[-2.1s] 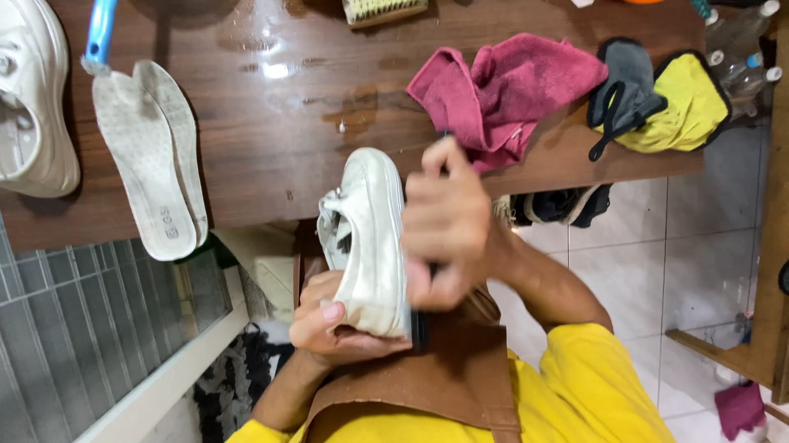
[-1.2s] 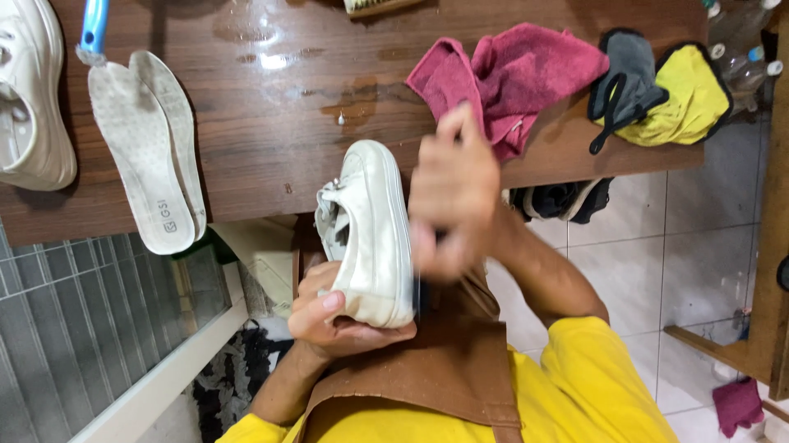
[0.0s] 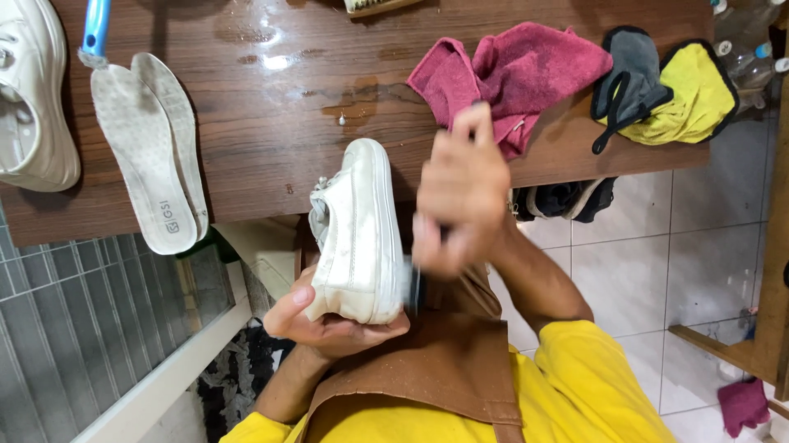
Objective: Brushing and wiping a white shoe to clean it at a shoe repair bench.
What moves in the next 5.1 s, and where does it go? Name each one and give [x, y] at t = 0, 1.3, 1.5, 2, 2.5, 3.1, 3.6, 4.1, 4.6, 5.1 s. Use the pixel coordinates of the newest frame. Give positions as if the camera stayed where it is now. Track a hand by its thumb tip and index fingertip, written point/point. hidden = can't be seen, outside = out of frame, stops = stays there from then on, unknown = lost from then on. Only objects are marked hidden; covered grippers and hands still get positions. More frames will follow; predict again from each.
white sneaker: [360, 234] [364, 238] [356, 256] [361, 241] [358, 230] [365, 233] [354, 235] [342, 239] [344, 246] [345, 248]
black-handled brush: [439, 234] [437, 238] [461, 217] [480, 197] [468, 176] [441, 223] [432, 226] [423, 221] [427, 198] [425, 199]
left hand: [318, 284]/[339, 273] [390, 290]/[309, 300] [407, 309]/[311, 291] [404, 253]/[317, 239] [408, 266]/[357, 251] [402, 264]/[370, 252] [391, 257]/[364, 255] [382, 260]/[357, 262] [386, 268]/[356, 271] [385, 261]/[360, 266]
right hand: [425, 220]/[449, 227] [423, 211]/[447, 222] [441, 211]/[467, 216] [458, 173]/[487, 186] [456, 176]/[473, 191] [440, 205]/[461, 210] [426, 208]/[449, 215] [401, 204]/[434, 208] [409, 191]/[436, 201] [392, 196]/[427, 203]

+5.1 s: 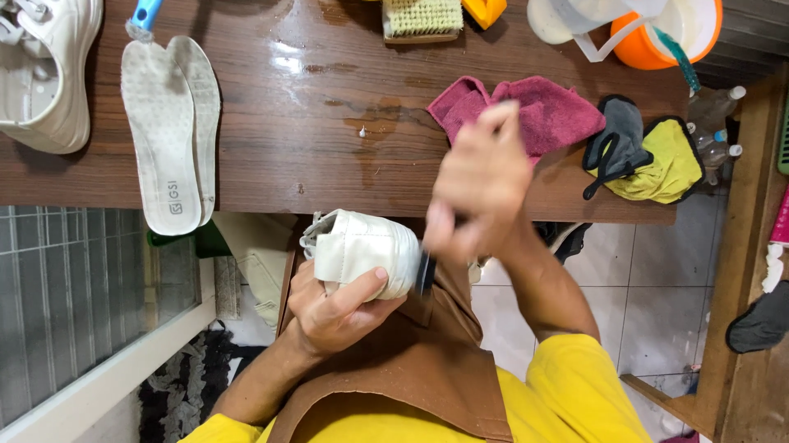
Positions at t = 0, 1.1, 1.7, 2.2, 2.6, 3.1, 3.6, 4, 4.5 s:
white sneaker: [365, 253] [368, 263] [370, 266] [367, 266] [367, 271] stops
black-handled brush: [456, 215] [449, 251] [458, 222] [457, 217] [446, 259] [457, 262] [461, 255] [476, 212] [458, 254]
left hand: [399, 271]/[380, 271] [389, 287]/[403, 294] [396, 289]/[404, 294] [402, 293]/[402, 295] [391, 300]/[403, 307] [395, 307]/[403, 315] [398, 310]/[403, 321] [390, 305]/[401, 318] [386, 307]/[396, 314]
right hand: [428, 208]/[455, 219] [444, 228]/[464, 240] [442, 223]/[462, 233] [444, 220]/[463, 232] [440, 244]/[461, 253] [446, 243]/[470, 252] [440, 247]/[468, 252] [464, 194]/[487, 210] [446, 241]/[463, 250]

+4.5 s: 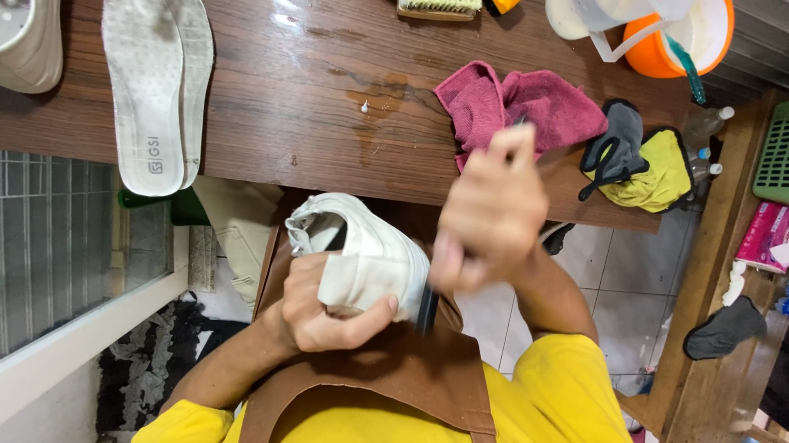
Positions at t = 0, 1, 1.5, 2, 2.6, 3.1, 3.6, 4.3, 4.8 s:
white sneaker: [364, 253] [351, 262] [343, 251] [334, 255] [335, 256] [340, 254] [336, 237] [338, 242] [333, 233]
black-handled brush: [466, 240] [448, 173] [454, 261] [460, 199] [440, 189] [429, 247] [442, 248] [438, 236] [442, 243]
left hand: [382, 289]/[393, 297] [358, 302]/[363, 317] [377, 288]/[354, 289] [375, 292]/[339, 288] [373, 294]/[341, 287] [374, 283]/[344, 282] [369, 279]/[349, 278] [355, 280]/[339, 281] [368, 274]/[342, 268]
right hand: [455, 225]/[472, 237] [441, 155]/[453, 189] [461, 230]/[478, 248] [461, 171]/[472, 200] [425, 170]/[433, 198] [416, 207]/[428, 234] [448, 207]/[464, 222] [427, 207]/[443, 229] [438, 190]/[448, 221]

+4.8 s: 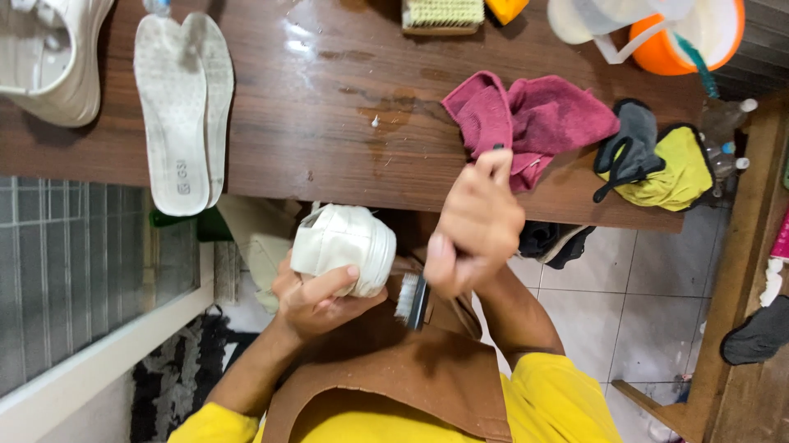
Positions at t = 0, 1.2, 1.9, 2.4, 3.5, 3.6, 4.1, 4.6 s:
white sneaker: [345, 246] [349, 249] [348, 251] [346, 253] [347, 272] [339, 267] [343, 255] [359, 232]
black-handled brush: [449, 252] [437, 243] [442, 189] [427, 239] [432, 239] [423, 239] [444, 236] [458, 208]
left hand: [380, 285]/[354, 280] [379, 283]/[372, 281] [374, 285]/[376, 284] [368, 281]/[374, 283] [354, 323]/[363, 330] [359, 302]/[358, 306] [379, 280]/[357, 274] [397, 261]/[372, 239]
right hand: [441, 201]/[454, 230] [421, 208]/[444, 230] [423, 177]/[443, 204] [410, 205]/[433, 228] [409, 197]/[436, 227] [400, 216]/[425, 239] [421, 207]/[443, 230] [446, 194]/[463, 212]

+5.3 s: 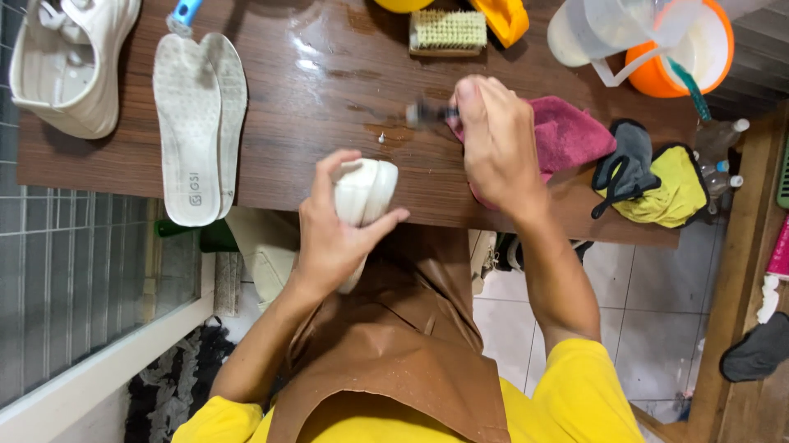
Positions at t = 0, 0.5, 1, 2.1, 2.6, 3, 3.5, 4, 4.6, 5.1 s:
white sneaker: [360, 207] [363, 195] [379, 198] [389, 202] [389, 205] [389, 210] [386, 210] [389, 215] stops
black-handled brush: [454, 113] outside hidden [488, 138] [474, 171] [486, 148] [481, 148] [471, 173] [477, 160] [473, 160]
left hand: [403, 217]/[352, 155] [397, 165]/[363, 99] [410, 200]/[365, 146] [412, 225]/[394, 177] [409, 226]/[385, 183] [410, 230]/[388, 190] [413, 232]/[393, 197] [418, 237]/[398, 205] [419, 240]/[400, 212] [419, 241]/[400, 216]
right hand: [471, 90]/[458, 123] outside unknown

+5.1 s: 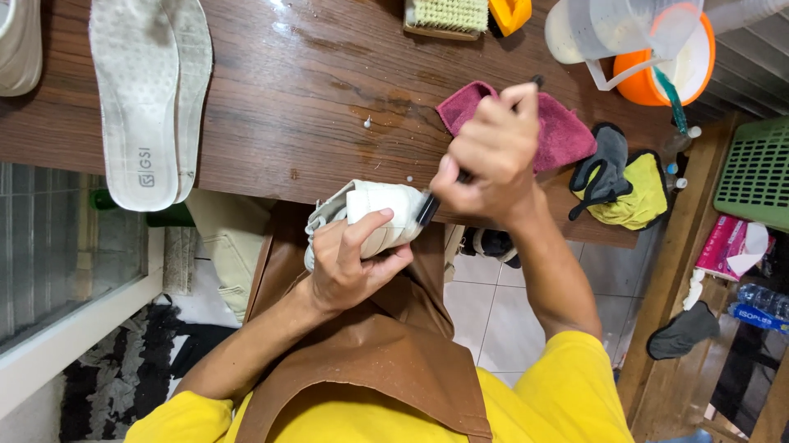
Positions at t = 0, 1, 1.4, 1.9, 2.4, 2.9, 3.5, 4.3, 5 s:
white sneaker: [374, 217] [374, 222] [376, 221] [376, 222] [376, 220] [379, 213] [384, 202] [376, 196] [372, 197]
black-handled brush: [471, 164] [457, 196] [467, 187] [463, 194] [455, 204] [465, 194] [477, 161] [469, 163] [464, 167]
left hand: [405, 242]/[388, 217] [408, 247]/[378, 221] [412, 246]/[377, 222] [409, 246]/[384, 220] [406, 244]/[383, 218] [409, 237]/[381, 210] [403, 221]/[376, 191] [394, 221]/[365, 190] [392, 223]/[361, 190]
right hand: [444, 165]/[468, 178] [444, 183]/[464, 199] [455, 176]/[472, 191] [441, 180]/[467, 194] [441, 187]/[465, 202] [445, 184]/[467, 199] [453, 155]/[475, 169] [454, 159]/[469, 172] [450, 160]/[463, 173]

